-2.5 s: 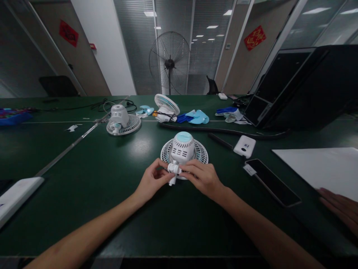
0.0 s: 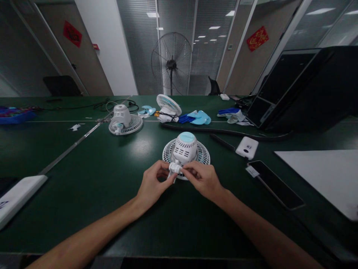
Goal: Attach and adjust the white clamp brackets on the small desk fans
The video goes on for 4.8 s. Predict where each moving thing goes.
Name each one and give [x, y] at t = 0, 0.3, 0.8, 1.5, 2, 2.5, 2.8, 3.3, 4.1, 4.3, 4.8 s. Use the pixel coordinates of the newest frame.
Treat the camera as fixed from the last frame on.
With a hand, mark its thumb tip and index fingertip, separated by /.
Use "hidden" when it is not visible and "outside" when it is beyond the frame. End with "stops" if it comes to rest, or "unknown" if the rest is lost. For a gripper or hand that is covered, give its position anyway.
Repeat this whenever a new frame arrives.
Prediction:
left hand: [176, 175]/[173, 170] [176, 175]/[174, 171] [175, 175]/[171, 168] [175, 176]/[181, 166] stops

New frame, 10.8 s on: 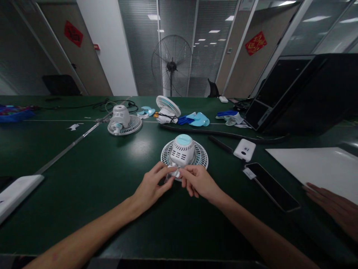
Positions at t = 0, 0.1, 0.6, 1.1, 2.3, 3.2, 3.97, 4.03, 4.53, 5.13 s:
white desk fan with blue cap: [184, 154] [184, 154] [184, 154] [184, 154] [184, 154] [184, 155] [180, 155] [177, 157] [85, 152] [66, 137]
left hand: [172, 179]/[178, 171] [172, 179]/[178, 170] [172, 179]/[178, 171] [172, 179]/[178, 171] [172, 178]/[178, 170] [172, 179]/[178, 170] [161, 168]/[165, 161] [156, 169]/[159, 162] [69, 166]/[62, 161] [96, 134]/[92, 127]
right hand: [179, 170]/[180, 182] [179, 170]/[178, 180] [178, 171]/[179, 182] [179, 177]/[178, 178] [178, 180]/[179, 176] [178, 173]/[178, 180] [178, 178]/[177, 190] [178, 180]/[178, 192] [175, 184]/[174, 194] [174, 183]/[174, 193]

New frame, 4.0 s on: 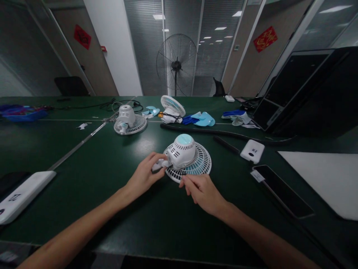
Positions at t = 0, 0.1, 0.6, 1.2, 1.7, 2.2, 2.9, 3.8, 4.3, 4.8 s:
white desk fan with blue cap: [185, 156] [181, 158] [92, 150] [76, 136] stops
white desk fan without cap: [129, 120] [129, 120] [129, 120] [129, 120] [130, 120] [129, 119] [147, 139] [194, 172] [195, 172] [198, 170]
white clamp bracket: hidden hidden hidden hidden [123, 129] [127, 139] [122, 155] stops
light blue knob screw: hidden hidden hidden hidden hidden [145, 138] [145, 138] [145, 138] [155, 139] [168, 150]
left hand: [165, 168]/[169, 161] [160, 168]/[163, 162] [78, 163]/[72, 159] [103, 133]/[99, 126] [128, 126]/[127, 123] [127, 124]/[126, 123] [148, 152]/[149, 153] [156, 145]/[160, 137] [159, 142]/[159, 137] [177, 214]/[191, 220]
right hand: [182, 179]/[181, 191] [182, 181]/[182, 193] [180, 185]/[178, 195] [178, 184]/[178, 193] [179, 184]/[178, 194] [179, 183]/[178, 193] [181, 179]/[179, 188] [214, 168]/[212, 181] [213, 171]/[209, 174] [196, 217]/[186, 192]

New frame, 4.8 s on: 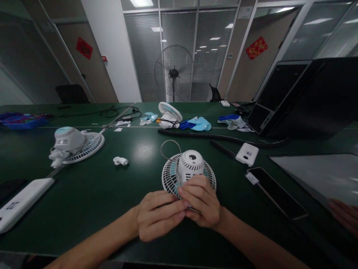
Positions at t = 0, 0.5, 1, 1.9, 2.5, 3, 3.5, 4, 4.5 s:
white desk fan without cap: [190, 173] [186, 167] [185, 162] stops
white clamp bracket: [120, 161] [140, 170] [162, 181] [160, 176] [167, 182] [170, 185] stops
light blue knob screw: [165, 155] [184, 171] hidden hidden [184, 185] [180, 182] [178, 181] stops
left hand: [172, 216]/[185, 221] [131, 159]/[131, 157] [163, 183]/[163, 166] [162, 179]/[162, 170] [167, 189]/[167, 180] [168, 190]/[169, 183] [168, 192]/[168, 179] [168, 188]/[169, 177] [170, 195]/[167, 179]
right hand: [189, 217]/[179, 194] [181, 177]/[174, 170] [192, 175]/[183, 170] [181, 183]/[173, 179] [177, 187]/[177, 181] [178, 188]/[176, 176] [181, 183]/[175, 176] [182, 181]/[174, 175] [185, 184]/[176, 180]

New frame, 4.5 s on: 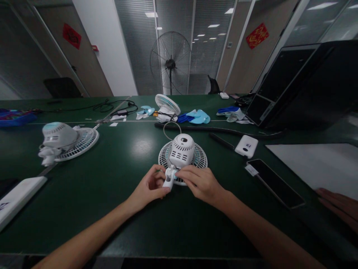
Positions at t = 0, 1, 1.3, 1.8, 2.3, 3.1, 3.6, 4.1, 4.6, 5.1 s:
left hand: [170, 190]/[166, 174] [170, 191]/[166, 174] [172, 193]/[168, 177] [169, 183]/[168, 171] stops
right hand: [184, 179]/[175, 175] [181, 181]/[178, 171] [180, 180]/[178, 169] stops

